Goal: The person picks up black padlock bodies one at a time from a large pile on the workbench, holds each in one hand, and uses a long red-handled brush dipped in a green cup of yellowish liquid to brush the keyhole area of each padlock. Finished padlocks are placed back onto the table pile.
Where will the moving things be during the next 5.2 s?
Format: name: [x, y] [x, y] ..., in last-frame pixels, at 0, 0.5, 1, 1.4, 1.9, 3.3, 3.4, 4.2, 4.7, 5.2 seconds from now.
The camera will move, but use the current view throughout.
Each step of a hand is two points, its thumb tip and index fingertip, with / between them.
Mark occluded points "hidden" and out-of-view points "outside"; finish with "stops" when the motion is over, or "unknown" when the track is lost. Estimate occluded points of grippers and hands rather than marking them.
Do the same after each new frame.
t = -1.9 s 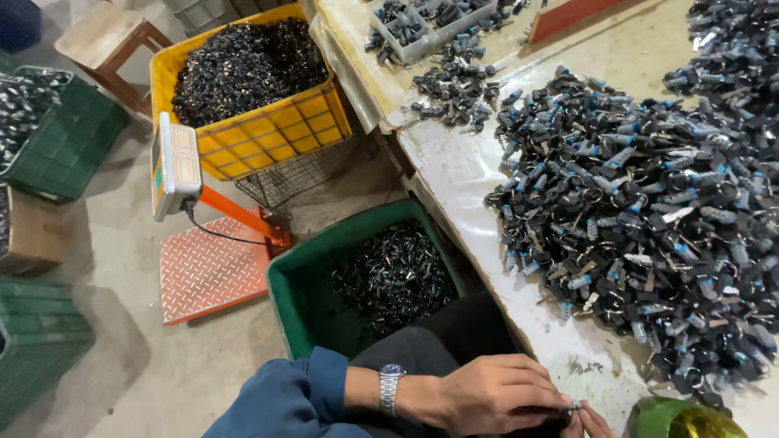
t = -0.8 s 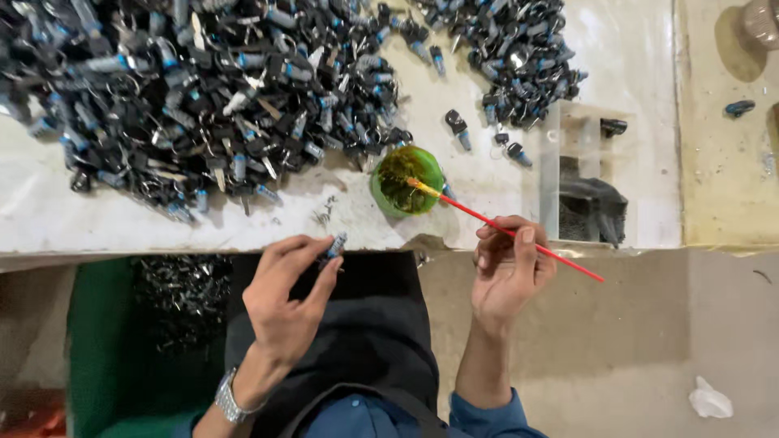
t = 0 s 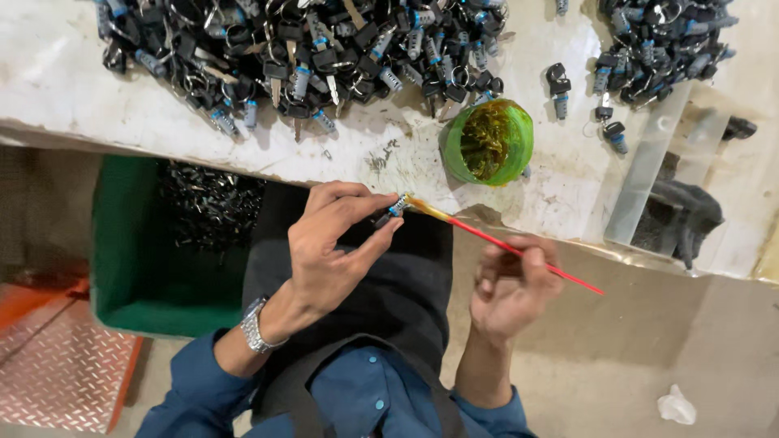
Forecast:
red-handled brush: [504, 246] [562, 219] [562, 219] [562, 219] [562, 219] [527, 251] [551, 247] [567, 210] stops
lock cylinder with black keys: [321, 119] [305, 127] [288, 135] [366, 208] [404, 239] [405, 217] [397, 218] hidden hidden hidden
left hand: [395, 223]/[388, 197] [294, 160]/[318, 139] [310, 136]/[272, 116] [369, 217]/[361, 191] [404, 245]/[397, 230] [405, 230]/[398, 202] [393, 232]/[384, 206] [340, 26]/[339, 20] [361, 205]/[370, 161] [371, 204]/[369, 168]
right hand: [545, 252]/[525, 243] [528, 219]/[527, 204] [374, 215]/[387, 173] [420, 218]/[422, 206] [420, 237]/[428, 231] [560, 257]/[540, 247] [572, 249]/[545, 240] [385, 220]/[388, 186] [412, 195]/[416, 184] [409, 179]/[421, 178]

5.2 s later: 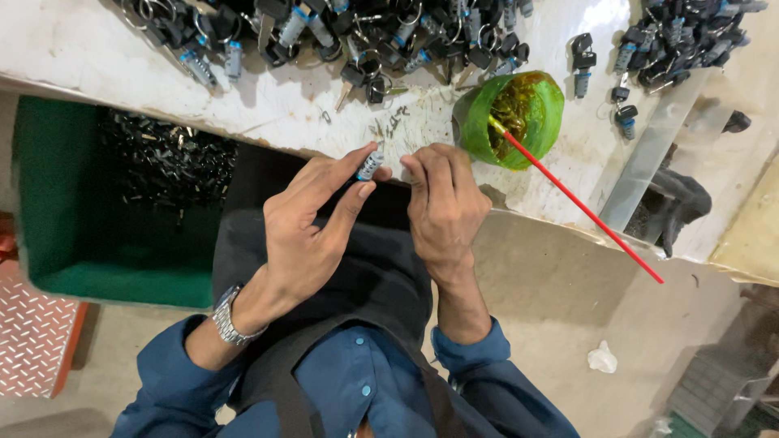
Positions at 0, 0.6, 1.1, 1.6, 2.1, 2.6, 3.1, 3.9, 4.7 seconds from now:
red-handled brush: [576, 201] [576, 201] [576, 201] [576, 201] [583, 229] [506, 230] [576, 205] stops
lock cylinder with black keys: [368, 167] [377, 182] [408, 220] [415, 225] [400, 207] [408, 207] [265, 168] hidden hidden
left hand: [368, 184]/[369, 143] [376, 200]/[374, 163] [403, 237]/[403, 205] [403, 242]/[409, 214] [403, 218]/[397, 188] [410, 217]/[404, 191] [280, 190]/[265, 158] [314, 138]/[308, 103] [410, 226]/[416, 214]
right hand: [407, 154]/[421, 155] [431, 179]/[435, 178] [428, 215]/[435, 210] [424, 222]/[440, 219] [616, 255]/[588, 233] [557, 245]/[531, 234] [591, 213]/[570, 197] [419, 198]/[423, 188] [427, 214]/[432, 212]

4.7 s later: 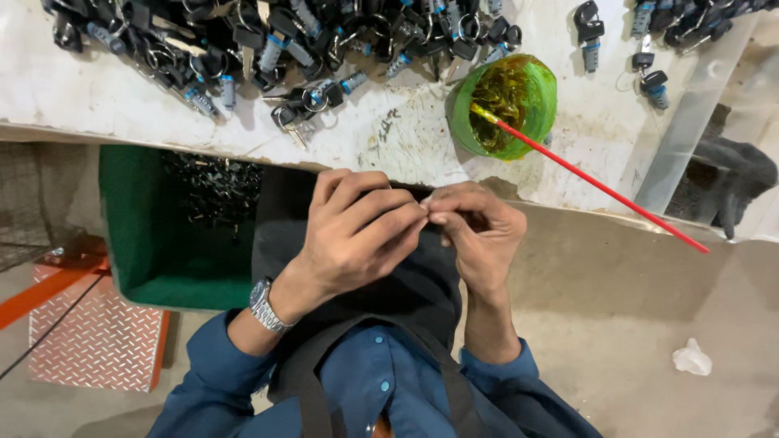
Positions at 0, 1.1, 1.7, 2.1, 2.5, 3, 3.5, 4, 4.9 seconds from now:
red-handled brush: [589, 179] [589, 179] [589, 179] [589, 179] [589, 179] [589, 179] [598, 199] [509, 222] [583, 173]
lock cylinder with black keys: [344, 86] [348, 105] [337, 107] stops
left hand: [413, 221]/[415, 209] [351, 113]/[347, 92] [422, 227]/[421, 202] [420, 228]/[420, 207] [426, 227]/[420, 202] [416, 220]/[418, 203] [415, 218]/[419, 182] [425, 224]/[414, 194] [333, 143]/[322, 111]
right hand: [437, 207]/[440, 205] [432, 213]/[434, 205] [436, 218]/[451, 216] [437, 225]/[446, 218] [440, 219]/[448, 213] [434, 224]/[448, 219] [619, 206]/[594, 190] [544, 235]/[524, 222] [509, 184]/[508, 175]

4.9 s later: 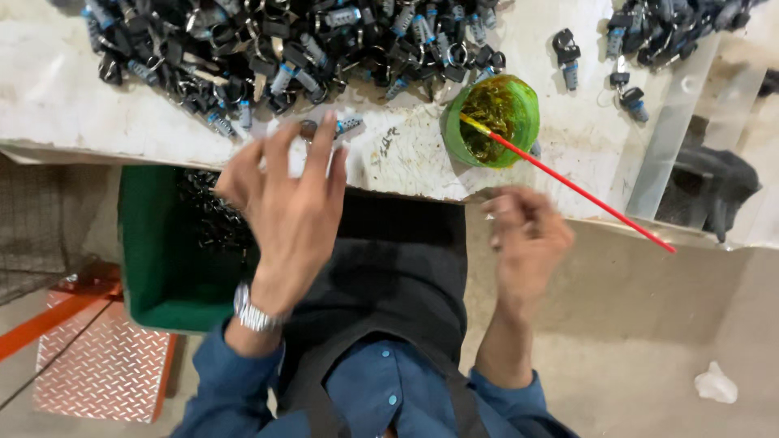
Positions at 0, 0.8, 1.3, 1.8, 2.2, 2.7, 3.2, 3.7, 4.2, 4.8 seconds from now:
red-handled brush: [567, 184] [567, 184] [567, 184] [567, 184] [567, 184] [567, 184] [590, 202] [520, 228] [508, 226] [567, 190]
lock cylinder with black keys: [338, 127] [363, 203] [396, 202] [395, 218] [400, 180] [421, 214] [409, 207] [408, 199] [406, 203] hidden
lock cylinder with black keys: [284, 75] [284, 75] [284, 75] [284, 75] [284, 75] [284, 75] [284, 75] [284, 75] [284, 75] [272, 93]
left hand: [337, 162]/[327, 132] [358, 210]/[368, 191] [395, 216]/[386, 186] [411, 224]/[407, 200] [404, 205]/[403, 160] [417, 229]/[412, 209] [409, 220]/[400, 197] [413, 211]/[398, 185] [412, 215]/[397, 190] [289, 99]/[264, 74]
right hand: [500, 195]/[499, 187] [419, 175]/[419, 167] [420, 182]/[417, 180] [436, 208]/[430, 206] [449, 209]/[449, 200] [432, 221]/[444, 213] [612, 219]/[583, 204] [554, 247]/[536, 231] [549, 248]/[531, 230] [537, 189]/[530, 177]

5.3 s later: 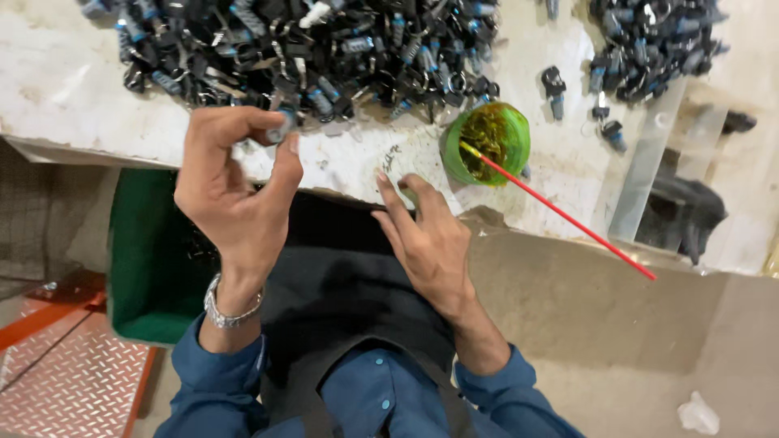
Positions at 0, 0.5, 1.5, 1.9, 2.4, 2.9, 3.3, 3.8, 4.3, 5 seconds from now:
red-handled brush: [557, 211] [557, 211] [557, 211] [558, 211] [528, 238] [547, 232] [561, 200] stops
lock cylinder with black keys: [282, 124] [359, 193] [415, 220] [403, 211] [413, 213] [401, 220] hidden hidden hidden hidden
lock cylinder with black keys: hidden hidden hidden hidden hidden hidden hidden [321, 110] [416, 227] [425, 236]
left hand: [288, 137]/[268, 118] [369, 205]/[370, 165] [401, 240]/[409, 209] [400, 224]/[402, 190] [413, 228]/[403, 201] [401, 231]/[390, 206] [313, 163]/[332, 136] [328, 118]/[327, 96] [419, 239]/[412, 208] [424, 249]/[422, 221]
right hand: [380, 217]/[385, 182] [412, 195]/[413, 184] [424, 228]/[436, 222] [570, 222]/[552, 204] [562, 255]/[544, 244] [575, 245]/[562, 234] [513, 201]/[505, 195] [387, 216]/[396, 177] [436, 235]/[442, 227] [465, 217]/[475, 213]

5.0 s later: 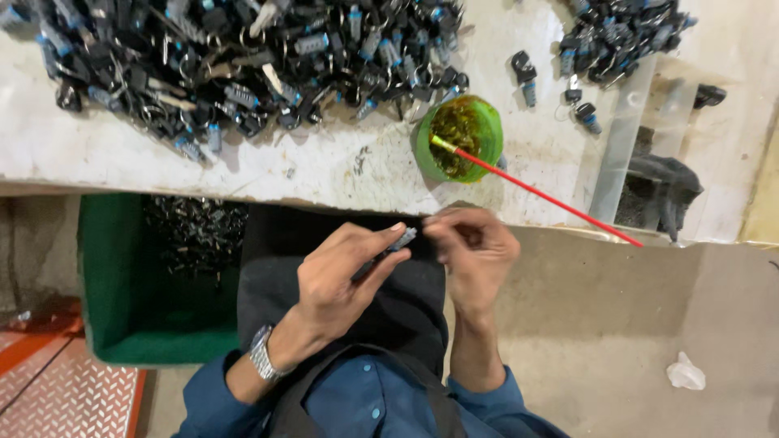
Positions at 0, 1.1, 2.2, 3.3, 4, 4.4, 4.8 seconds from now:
red-handled brush: [537, 191] [511, 232] [541, 185] [541, 185] [541, 185] [541, 185] [567, 205]
lock cylinder with black keys: [400, 240] [396, 216] hidden hidden hidden hidden hidden
lock cylinder with black keys: hidden hidden [324, 220] [343, 239] [384, 230] [397, 230] [396, 229]
left hand: [402, 253]/[397, 225] [395, 233]/[389, 199] [323, 237]/[329, 213] [345, 254]/[329, 230] [382, 243]/[377, 226] [383, 246]/[386, 225] [389, 242]/[389, 214]
right hand: [442, 214]/[452, 209] [548, 238]/[521, 231] [349, 262]/[345, 232] [357, 207]/[360, 171] [399, 232]/[406, 223] [411, 235]/[420, 228] [574, 204]/[552, 192]

